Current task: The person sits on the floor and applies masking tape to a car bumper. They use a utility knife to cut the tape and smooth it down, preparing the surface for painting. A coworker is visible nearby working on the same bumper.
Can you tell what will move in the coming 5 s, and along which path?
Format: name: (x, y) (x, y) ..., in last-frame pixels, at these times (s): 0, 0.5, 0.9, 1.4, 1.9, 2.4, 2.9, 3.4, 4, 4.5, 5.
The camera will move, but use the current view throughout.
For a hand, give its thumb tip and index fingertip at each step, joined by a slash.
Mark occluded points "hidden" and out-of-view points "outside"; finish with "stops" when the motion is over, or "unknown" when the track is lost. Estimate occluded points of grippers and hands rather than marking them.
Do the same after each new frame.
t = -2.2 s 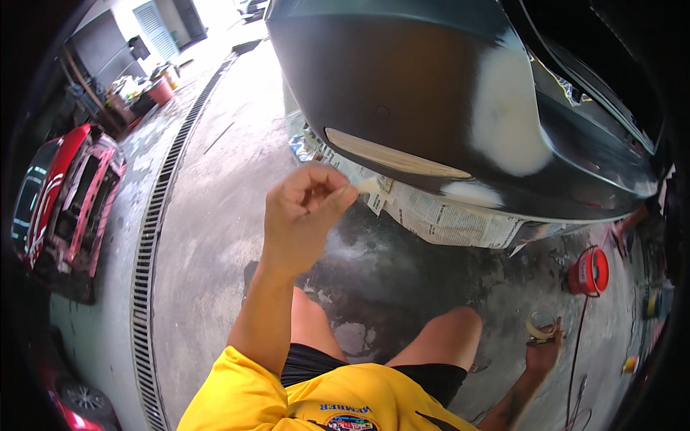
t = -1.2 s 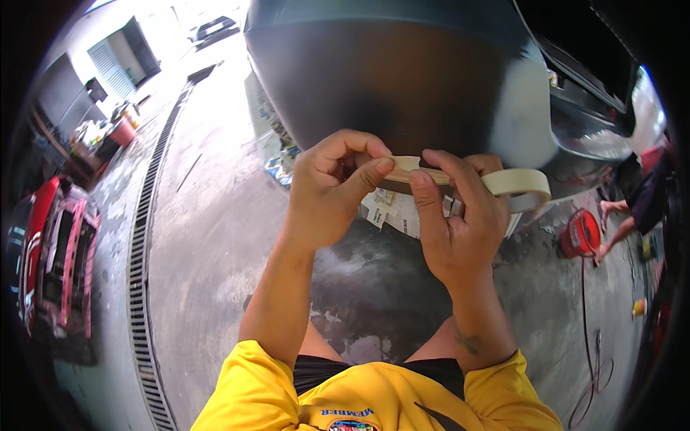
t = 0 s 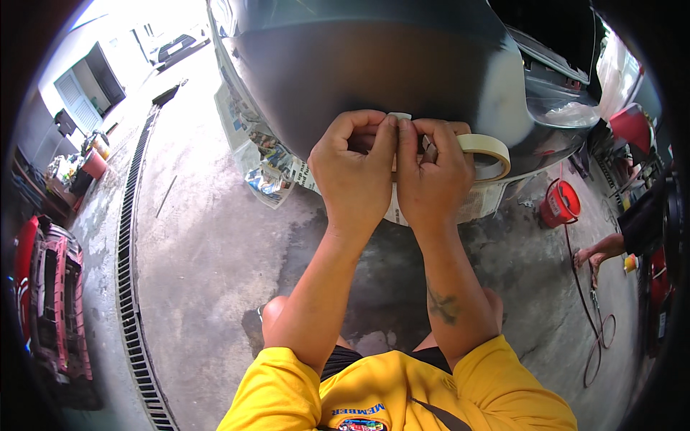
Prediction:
roll of masking tape: (480, 157) (482, 156) (484, 158) (464, 277) (445, 281) (446, 281) stops
slim metal utility knife: (425, 145) (425, 142) (425, 141) (436, 289) (423, 288) hidden hidden hidden hidden hidden hidden
left hand: (392, 119)/(383, 119) (390, 115)/(381, 119) (390, 112)/(375, 118) (390, 119)/(290, 98) (399, 120)/(273, 104) (373, 113)/(250, 124) (365, 118)/(240, 107) (369, 117)/(248, 53) (366, 118)/(256, 47) (339, 84)/(385, 1) (352, 122)/(337, 119)
right hand: (401, 125)/(413, 129) (400, 123)/(414, 128) (400, 122)/(414, 130) (421, 279)/(428, 280) (410, 286)/(416, 287) (412, 283)/(417, 285) (418, 284)/(423, 285) (420, 282)/(424, 284) stops

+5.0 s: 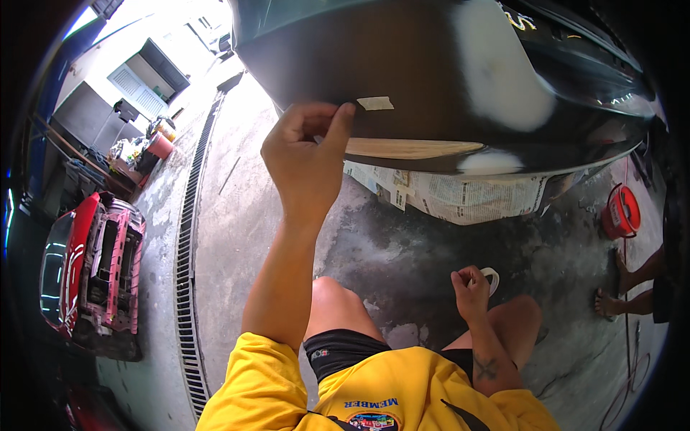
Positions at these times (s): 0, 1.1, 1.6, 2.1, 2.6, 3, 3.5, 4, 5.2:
roll of masking tape: (486, 282) (489, 281) (491, 280) (490, 278) (489, 280) (486, 278) (487, 281) (482, 281) (398, 317)
left hand: (348, 110)/(334, 110) (360, 105)/(351, 111) (363, 110)/(355, 115) (368, 115)/(358, 115) (368, 110)/(349, 117) (366, 115)/(348, 112) (365, 105)/(361, 99) (374, 110)/(355, 105) (407, 290)/(407, 290)
right hand: (455, 274)/(459, 278) (458, 271)/(462, 276) (460, 271)/(464, 276) (459, 269)/(463, 274) (459, 270)/(462, 276) (454, 270)/(458, 274) (455, 271)/(460, 277) (448, 272)/(453, 274) (446, 275)/(442, 278)

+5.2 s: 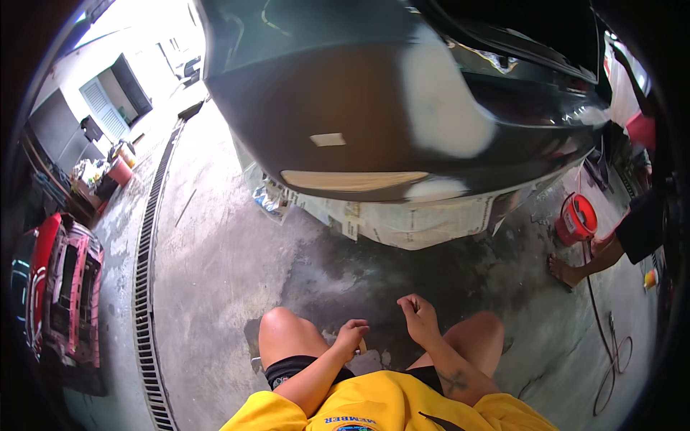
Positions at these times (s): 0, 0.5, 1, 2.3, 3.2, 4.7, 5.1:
roll of masking tape: (360, 344) (362, 326) (357, 328) (363, 323) stops
slim metal utility knife: (413, 306) (403, 225) (382, 168) (402, 155) (419, 134) (426, 143) (381, 141)
left hand: (366, 317)/(367, 317) (386, 333)/(386, 332) (377, 333)/(379, 334) (382, 331)/(385, 331) stops
right hand: (403, 299)/(399, 302) (373, 205)/(374, 215) (348, 148)/(342, 165) (360, 150)/(360, 166) (370, 144)/(380, 159) (377, 139)/(396, 139) (364, 139)/(374, 128)

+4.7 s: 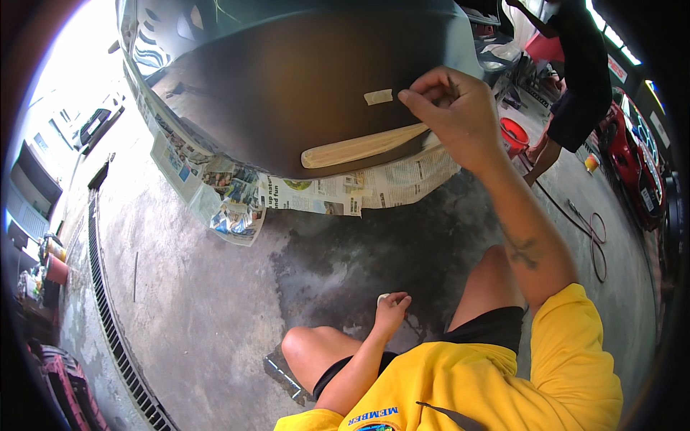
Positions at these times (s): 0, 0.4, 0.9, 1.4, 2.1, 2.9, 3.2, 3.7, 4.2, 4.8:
roll of masking tape: (385, 298) (382, 299) (382, 298) (380, 283) (317, 187) (297, 179) (294, 172) (306, 190) (302, 178) (299, 177)
slim metal utility knife: (448, 92) (410, 96) (393, 95) (490, 113) (463, 170) (402, 110) (416, 106) (413, 115) (405, 107) (397, 103)
left hand: (409, 298)/(407, 295) (408, 298)/(406, 294) (408, 295)/(405, 292) (404, 282)/(400, 276) (393, 140)/(364, 104) (375, 140)/(370, 102) (370, 135)/(368, 101) (374, 146)/(368, 110) (369, 140)/(364, 105) (369, 140)/(364, 104)
right hand: (403, 95)/(414, 94) (392, 96)/(398, 85) (392, 95)/(397, 88) (457, 120)/(467, 108) (466, 183)/(460, 170) (420, 118)/(404, 101) (427, 113)/(417, 97) (418, 118)/(403, 103) (420, 115)/(405, 99) (420, 113)/(408, 98)

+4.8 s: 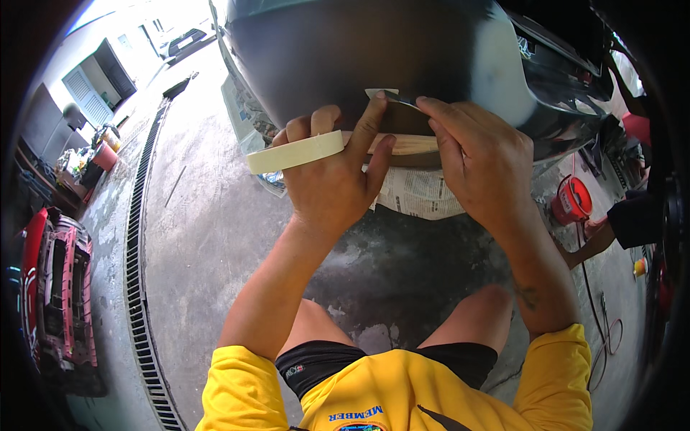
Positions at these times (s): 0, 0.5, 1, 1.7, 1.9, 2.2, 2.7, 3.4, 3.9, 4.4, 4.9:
slim metal utility knife: (414, 107) (415, 106) (414, 106) (414, 107) (414, 109) (415, 111) (426, 124) (421, 125) (415, 129) (403, 132) (398, 134)
left hand: (382, 138)/(381, 99) (381, 137)/(379, 99) (381, 137)/(379, 99) (380, 138)/(378, 99) (380, 138)/(378, 99) (379, 139)/(379, 99) (380, 138)/(380, 99) (381, 139)/(382, 99) (381, 139)/(384, 100) (364, 143)/(385, 100) (350, 143)/(381, 99)
right hand: (439, 126)/(427, 104) (439, 125)/(427, 104) (443, 128)/(425, 104) (444, 131)/(427, 106) (442, 133)/(425, 106) (437, 136)/(425, 109) (433, 134)/(424, 110) (426, 143)/(421, 119) (414, 149)/(413, 124) (396, 155)/(400, 131) (387, 156)/(395, 131)

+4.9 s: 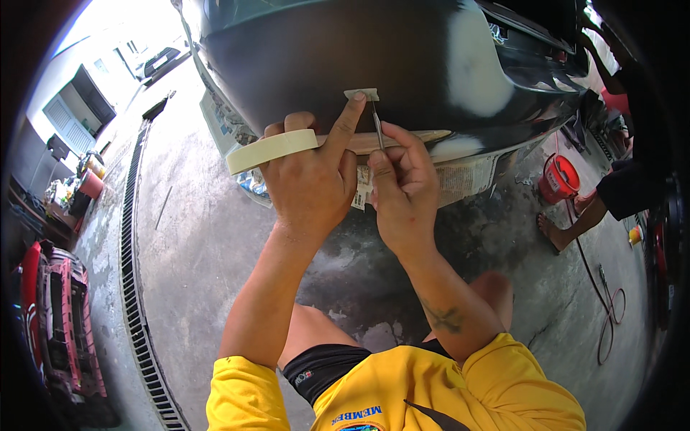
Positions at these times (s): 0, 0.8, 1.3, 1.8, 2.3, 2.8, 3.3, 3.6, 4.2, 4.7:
roll of masking tape: (272, 151) (264, 137) (258, 124) (263, 123) (261, 113) (262, 112) (258, 105) (263, 93) (253, 98) (264, 152)
slim metal utility knife: (379, 133) (366, 132) (357, 131) (356, 136) (350, 137) (347, 139) (342, 139) (340, 140) (335, 144) (379, 134)
left hand: (333, 146)/(360, 100) (337, 138)/(357, 104) (339, 142)/(357, 111) (337, 145)/(359, 118) (329, 142)/(357, 116) (324, 139)/(358, 113) (321, 138)/(353, 113) (315, 137)/(351, 111) (310, 144)/(341, 112) (336, 138)/(346, 114)
right hand: (371, 156)/(377, 130) (356, 155)/(364, 131) (343, 152)/(355, 125) (345, 151)/(354, 126) (339, 147)/(352, 123) (337, 146)/(350, 122) (332, 142)/(345, 119) (331, 139)/(341, 117) (322, 147)/(338, 122) (374, 156)/(375, 132)

